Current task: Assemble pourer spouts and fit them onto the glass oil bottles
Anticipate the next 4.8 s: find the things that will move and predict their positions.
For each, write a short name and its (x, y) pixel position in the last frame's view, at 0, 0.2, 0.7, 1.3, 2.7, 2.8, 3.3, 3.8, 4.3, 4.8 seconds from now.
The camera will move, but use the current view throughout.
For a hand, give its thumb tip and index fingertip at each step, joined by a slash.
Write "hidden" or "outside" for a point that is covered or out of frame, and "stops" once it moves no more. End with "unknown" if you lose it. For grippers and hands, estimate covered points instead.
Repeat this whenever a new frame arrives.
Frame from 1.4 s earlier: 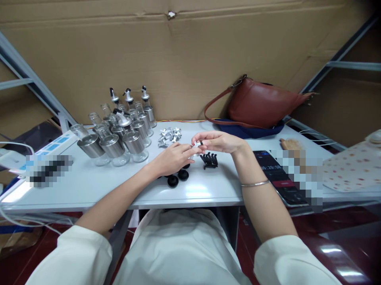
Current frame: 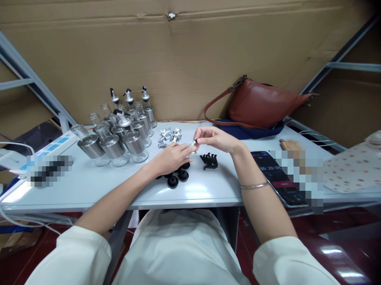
silver pourer spout: (193, 146) (193, 147) (191, 149) (193, 142) (195, 135) (194, 136) (192, 137) (191, 137) (192, 137) (188, 137)
round black stopper base: (186, 165) (186, 165) (186, 165) (186, 165) (182, 140) (180, 139) (183, 139) (185, 139) (187, 139) (183, 137)
left hand: (192, 160)/(196, 151) (192, 160)/(196, 152) (190, 159)/(190, 152) (179, 148)/(182, 150) (178, 134)/(178, 139) (179, 134)/(179, 139) (181, 137)/(181, 141) (179, 139)/(180, 141) (186, 142)/(179, 137) (186, 142)/(179, 138)
right hand: (196, 144)/(197, 142) (194, 142)/(197, 142) (192, 147)/(189, 145) (193, 139)/(194, 138) (200, 137)/(200, 131) (198, 139)/(198, 132) (195, 141)/(195, 134) (194, 140)/(196, 134) (194, 136)/(198, 135) (192, 140)/(195, 134)

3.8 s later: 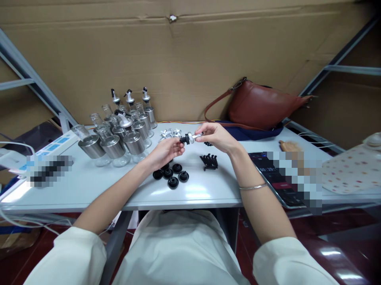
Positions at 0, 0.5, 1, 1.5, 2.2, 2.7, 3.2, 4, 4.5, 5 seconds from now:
silver pourer spout: (192, 138) (192, 138) (189, 138) (190, 140) (189, 141) (185, 142) hidden hidden hidden (183, 141)
left hand: (180, 139)/(181, 142) (186, 143)/(180, 138) (186, 143)/(180, 139) (188, 145)/(180, 143) (187, 147)/(181, 143) (184, 146)/(178, 141) (183, 141)/(180, 137) (184, 147)/(179, 145) stops
right hand: (195, 141)/(196, 134) (194, 136)/(199, 135) (192, 141)/(195, 135) (192, 143)/(195, 137) (190, 140)/(192, 141) (181, 143)/(183, 141) (183, 142)/(182, 137) (187, 149)/(186, 143) (187, 150)/(187, 143) (187, 150)/(188, 140)

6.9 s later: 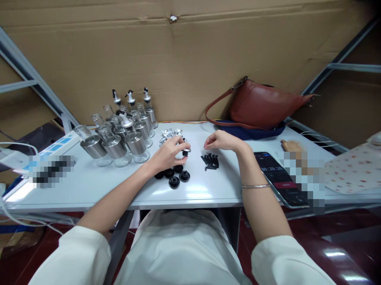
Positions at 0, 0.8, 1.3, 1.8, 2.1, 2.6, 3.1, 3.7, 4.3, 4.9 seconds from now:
silver pourer spout: (185, 146) (187, 146) (190, 145) (193, 146) (193, 146) (194, 145) (193, 141) (196, 143) (196, 144) (188, 137)
small black spout cap: hidden (188, 139) (190, 138) (192, 139) (193, 139) (192, 137) (191, 134) (194, 135) (194, 137) (184, 129)
round black stopper base: (185, 153) (184, 152) (188, 152) (190, 154) (191, 154) (191, 151) (190, 150) (192, 152) (193, 154) (188, 145)
black spout lever: (203, 159) (201, 147) (198, 139) (197, 141) (198, 141) (197, 138) (196, 136) (198, 136) (198, 138) (188, 130)
left hand: (184, 156)/(189, 150) (183, 156)/(191, 151) (188, 155)/(195, 150) (190, 157)/(197, 151) (190, 156)/(198, 150) (190, 155)/(197, 147) (189, 155)/(197, 145) (190, 156)/(199, 146) (192, 158)/(201, 148) (188, 149)/(190, 139)
right hand: (206, 149)/(206, 149) (201, 145)/(203, 143) (195, 136)/(194, 136) (192, 138)/(191, 137) (193, 137)/(192, 138) (194, 133)/(194, 133) (196, 136)/(191, 141) (200, 138)/(194, 143) (201, 140)/(194, 143) (194, 131)/(189, 137)

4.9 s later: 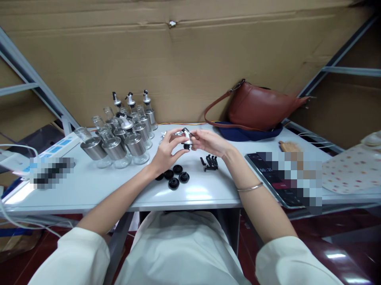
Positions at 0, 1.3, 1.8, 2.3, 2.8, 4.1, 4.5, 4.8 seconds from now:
silver pourer spout: (187, 139) hidden hidden hidden hidden (183, 131) hidden hidden
round black stopper base: (188, 146) (184, 138) (184, 139) (182, 140) (182, 142) (182, 136) (182, 138) (181, 140)
left hand: (188, 150)/(189, 140) (182, 139)/(178, 142) (185, 144)/(178, 141) (185, 146)/(174, 143) (183, 148)/(176, 144) (180, 140)/(181, 130) (179, 139)/(181, 134) (180, 140)/(184, 134)
right hand: (193, 133)/(188, 138) (186, 140)/(187, 138) (185, 143)/(189, 139) (184, 145)/(183, 136) (185, 148)/(186, 140) (183, 141)/(185, 134) stops

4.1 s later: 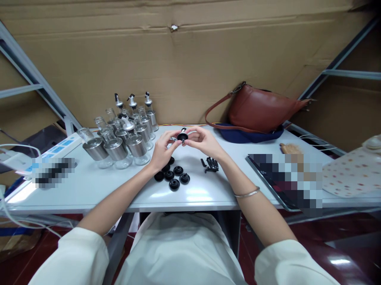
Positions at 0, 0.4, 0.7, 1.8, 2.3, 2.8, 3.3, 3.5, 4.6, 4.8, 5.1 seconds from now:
silver pourer spout: (183, 132) hidden hidden (183, 130) (198, 131) (225, 132) (212, 147) (214, 148) (212, 155) stops
small black spout cap: hidden hidden hidden hidden hidden (219, 122) (207, 135) (209, 136) (208, 144) stops
round black stopper base: (183, 137) (182, 140) (182, 141) (187, 133) (201, 135) (227, 144) (213, 159) (215, 161) (210, 169) (210, 169) (183, 159)
black spout lever: hidden hidden hidden hidden hidden (225, 123) (215, 136) (217, 139) (217, 147) stops
glass oil bottle with steel sleeve: (116, 149) (116, 149) (116, 149) (114, 148) (114, 159) (199, 185) (205, 183) (204, 184) stops
left hand: (181, 142)/(182, 132) (180, 140)/(182, 135) (181, 141)/(185, 136) (111, 133)/(97, 123) (107, 141)/(90, 128) (207, 177)/(197, 151) (215, 178)/(204, 149) (213, 179)/(206, 155) (205, 179)/(205, 163) (206, 178)/(204, 164) (207, 177)/(204, 166)
right hand: (184, 143)/(186, 135) (182, 145)/(188, 139) (183, 143)/(183, 137) (187, 138)/(184, 129) (198, 136)/(199, 132) (230, 145)/(228, 136) (217, 161)/(213, 150) (218, 164)/(210, 155) (209, 173)/(203, 162) (209, 171)/(203, 164) (211, 171)/(203, 165)

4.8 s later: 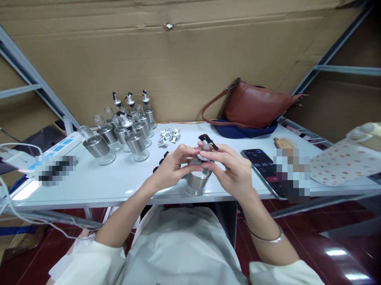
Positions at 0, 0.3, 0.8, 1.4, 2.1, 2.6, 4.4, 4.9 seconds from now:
silver pourer spout: (205, 148) (204, 149) (101, 109) (88, 122) (103, 125) stops
small black spout cap: (201, 139) (200, 139) (75, 84) (74, 114) (95, 118) stops
round black stopper base: (203, 160) (177, 150) (111, 126) (93, 130) (106, 130) stops
black spout lever: (209, 141) (209, 142) (93, 89) (82, 114) (101, 118) stops
glass oil bottle with steel sleeve: (198, 178) (198, 177) (134, 155) (110, 145) (117, 146) stops
left hand: (200, 169)/(198, 156) (201, 167)/(198, 158) (128, 142)/(98, 116) (108, 136)/(86, 126) (118, 139)/(101, 128) (159, 150)/(174, 140) (178, 155)/(179, 150) (179, 157)/(180, 152)
right hand: (203, 163)/(197, 155) (205, 162)/(197, 157) (230, 173)/(230, 163) (216, 159)/(220, 178) (224, 159)/(218, 167) (210, 180)/(211, 181) unknown

